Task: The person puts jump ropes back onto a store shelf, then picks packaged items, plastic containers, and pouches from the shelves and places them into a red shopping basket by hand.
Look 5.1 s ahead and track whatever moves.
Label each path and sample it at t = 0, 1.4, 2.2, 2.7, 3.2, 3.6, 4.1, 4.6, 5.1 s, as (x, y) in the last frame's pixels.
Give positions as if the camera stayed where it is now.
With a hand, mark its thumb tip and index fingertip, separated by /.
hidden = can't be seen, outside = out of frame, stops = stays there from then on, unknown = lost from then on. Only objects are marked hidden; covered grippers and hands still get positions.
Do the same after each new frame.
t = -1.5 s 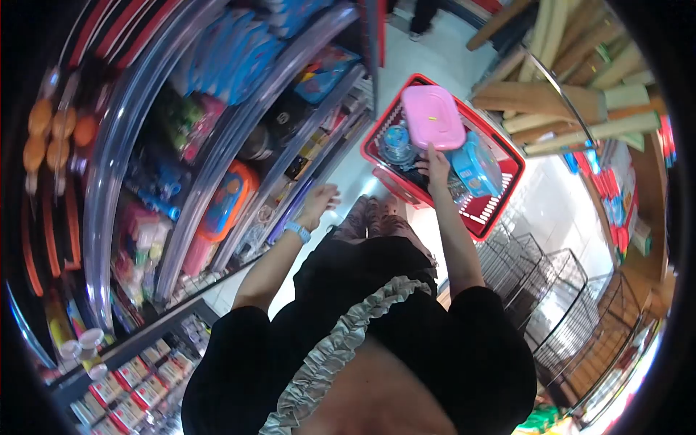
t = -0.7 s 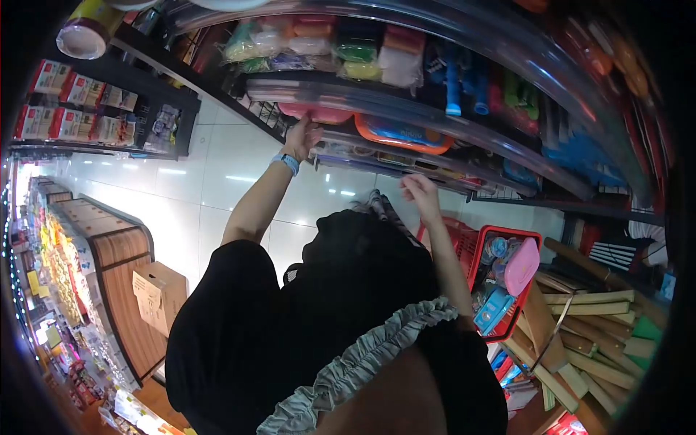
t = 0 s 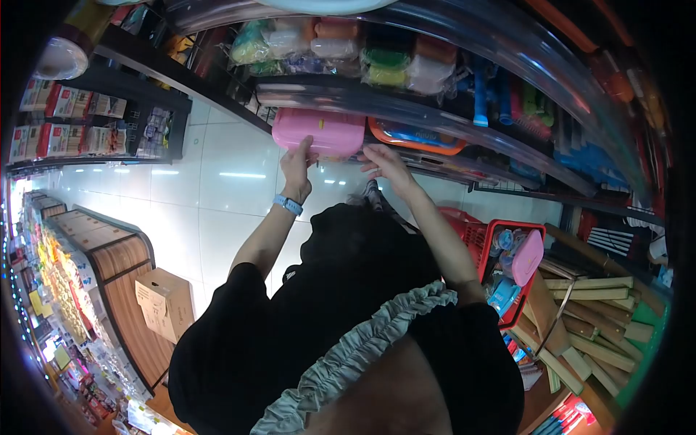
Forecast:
pink lidded plastic box: (319, 132) (566, 290) (562, 302) (561, 306) stops
left hand: (308, 138)/(311, 143) (519, 253)/(511, 254) (544, 261)/(541, 242) (538, 275)/(539, 258) (535, 280)/(536, 261) (534, 280)/(534, 262) (534, 279)/(534, 262) (532, 280)/(554, 273) (533, 278)/(552, 277)
right hand: (368, 148)/(364, 150) (524, 283)/(522, 273) (533, 298)/(528, 297) (533, 305)/(533, 301) stops

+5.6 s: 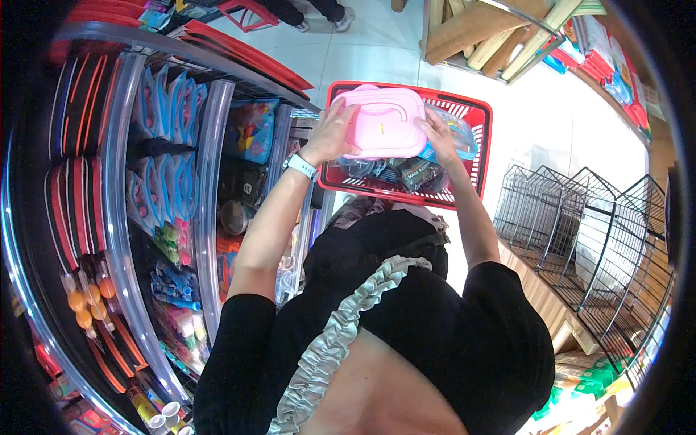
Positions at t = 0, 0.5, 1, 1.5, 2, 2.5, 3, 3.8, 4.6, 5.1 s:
pink lidded plastic box: (378, 123) (375, 127) (372, 130) (363, 140) (333, 183) (268, 269) (253, 344) (247, 338) (240, 323) (241, 321)
left hand: (354, 151)/(358, 105) (352, 157)/(355, 110) (353, 162)/(331, 125) (345, 174)/(325, 149) (322, 220)/(306, 203) (264, 298)/(262, 288) (265, 360)/(263, 356) (257, 348)/(261, 344) (241, 330)/(243, 324) (247, 332)/(253, 316)
right hand: (417, 121)/(416, 107) (415, 124)/(415, 110) (413, 128)/(415, 114) (402, 134)/(406, 131) (369, 164)/(376, 159) (280, 243)/(282, 239) (250, 327)/(251, 321) (253, 329)/(248, 319) (275, 303)/(278, 299) (310, 251)/(314, 248)

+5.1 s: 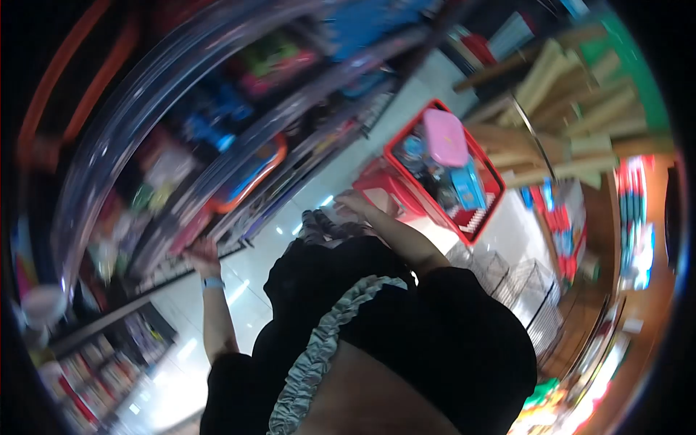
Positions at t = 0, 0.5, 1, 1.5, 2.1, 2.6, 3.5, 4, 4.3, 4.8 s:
pink lidded plastic box: (445, 137) (443, 139) (442, 138) (407, 136) (270, 221) (201, 251) (174, 241) (180, 236) (177, 239) (180, 227)
left hand: (180, 250)/(197, 236) (284, 206)/(289, 209) (327, 186)/(329, 188) (365, 160)/(350, 144) (263, 260)/(239, 253) (198, 288)/(188, 285) (158, 254)/(163, 250) (161, 250)/(166, 243) (161, 258)/(165, 250) (208, 239)/(193, 230)
right hand: (336, 198)/(335, 199) (448, 160)/(442, 165) (450, 153)/(447, 159) (442, 156)/(436, 152) (307, 210)/(297, 201) (222, 233)/(218, 227) (204, 189)/(200, 191) (203, 200)/(203, 205) (206, 207)/(208, 208) (276, 190)/(275, 192)

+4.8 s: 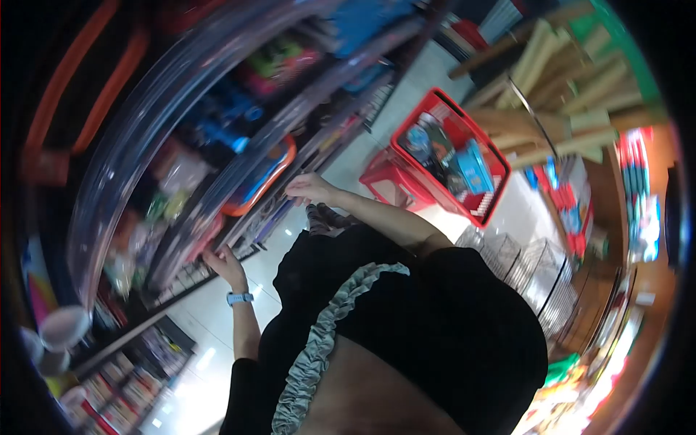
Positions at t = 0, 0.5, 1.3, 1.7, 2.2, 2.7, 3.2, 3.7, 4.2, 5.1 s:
blue box with clear lid: (474, 169) (474, 169) (479, 168) (475, 167) (481, 152) (462, 132) (366, 120) (298, 154) (255, 176) (255, 181)
left hand: (224, 246)/(208, 239) (313, 209)/(314, 207) (420, 173)/(417, 173) (414, 170)/(410, 169) (425, 151)/(419, 148) (425, 157)/(404, 134) (383, 176)/(337, 151) (310, 203)/(264, 195) (240, 210)/(223, 213) (229, 208)/(225, 209)
right hand: (289, 191)/(288, 192) (398, 170)/(392, 172) (498, 183)/(480, 188) (495, 181)/(481, 182) (501, 167)/(493, 166) (492, 144)/(482, 140) (408, 115)/(396, 108) (331, 132)/(321, 129) (274, 154)/(271, 147) (270, 150)/(265, 145)

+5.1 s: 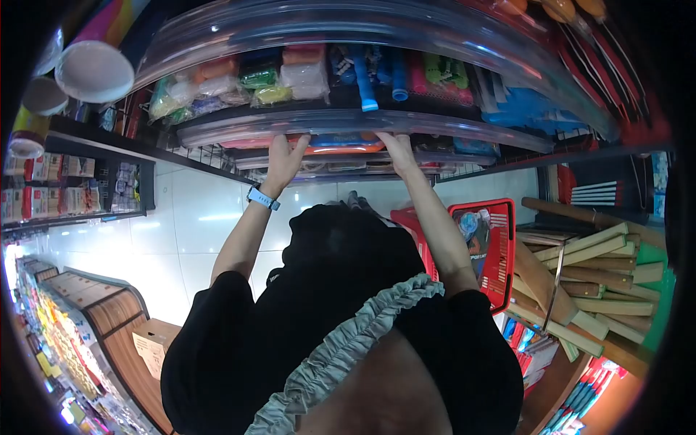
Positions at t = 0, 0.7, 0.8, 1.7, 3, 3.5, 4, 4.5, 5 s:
blue box with clear lid: (339, 139) (352, 129) stops
small blue-lidded jar: (464, 223) (464, 223) (464, 223) (464, 223) (468, 224) (475, 222) (433, 176) (411, 151) (399, 138)
clear round plastic container: (459, 232) (459, 232) (459, 232) (462, 231) (463, 232) (467, 231) (482, 231) (465, 157) (432, 129)
left hand: (303, 138)/(297, 136) (352, 166)/(350, 156) (373, 172)/(374, 164) (448, 225)/(447, 216) (466, 233)/(484, 218) (478, 231)/(493, 214) (448, 192)/(444, 159) (431, 169)/(416, 137) (422, 151)/(411, 125)
right hand: (376, 130)/(375, 123) (433, 184)/(429, 181) (452, 209)/(453, 205) (460, 233)/(456, 239) (467, 234)/(460, 232) (471, 235)/(464, 234) (485, 241)/(477, 236) (477, 170)/(470, 162) (431, 107)/(431, 100)

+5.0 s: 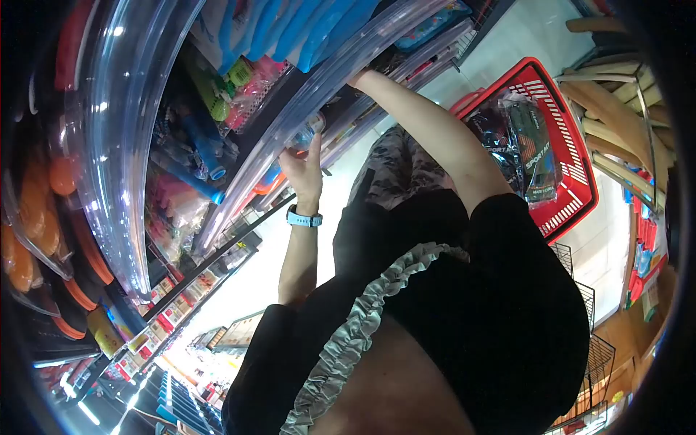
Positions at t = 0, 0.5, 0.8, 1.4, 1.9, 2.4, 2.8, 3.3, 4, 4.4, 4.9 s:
packaged green sport gloves: (531, 147) (531, 147) (531, 147) (531, 147) (531, 147) (529, 149) (519, 145) (523, 153) (510, 158) (486, 131) (377, 83)
packaged dark sport gloves: hidden hidden hidden hidden hidden hidden (570, 190) (570, 190) (570, 190) (531, 160) (527, 159)
left hand: (319, 138)/(288, 127) (319, 120)/(306, 112) (314, 106)/(305, 99) (295, 98)/(286, 91) (300, 93)/(292, 87) (381, 126)/(363, 109) (460, 156)/(459, 145) (483, 170)/(479, 159) (512, 190)/(510, 173) (496, 187)/(493, 156) (377, 88)/(367, 80)
right hand: (307, 65)/(314, 44) (314, 79)/(318, 57) (351, 86)/(353, 86) (442, 125)/(437, 125) (492, 153)/(485, 149) (550, 185)/(563, 181) (540, 187)/(547, 183) (546, 181)/(550, 180) (545, 198)/(543, 192) (541, 177)/(556, 170) (542, 181)/(549, 169)

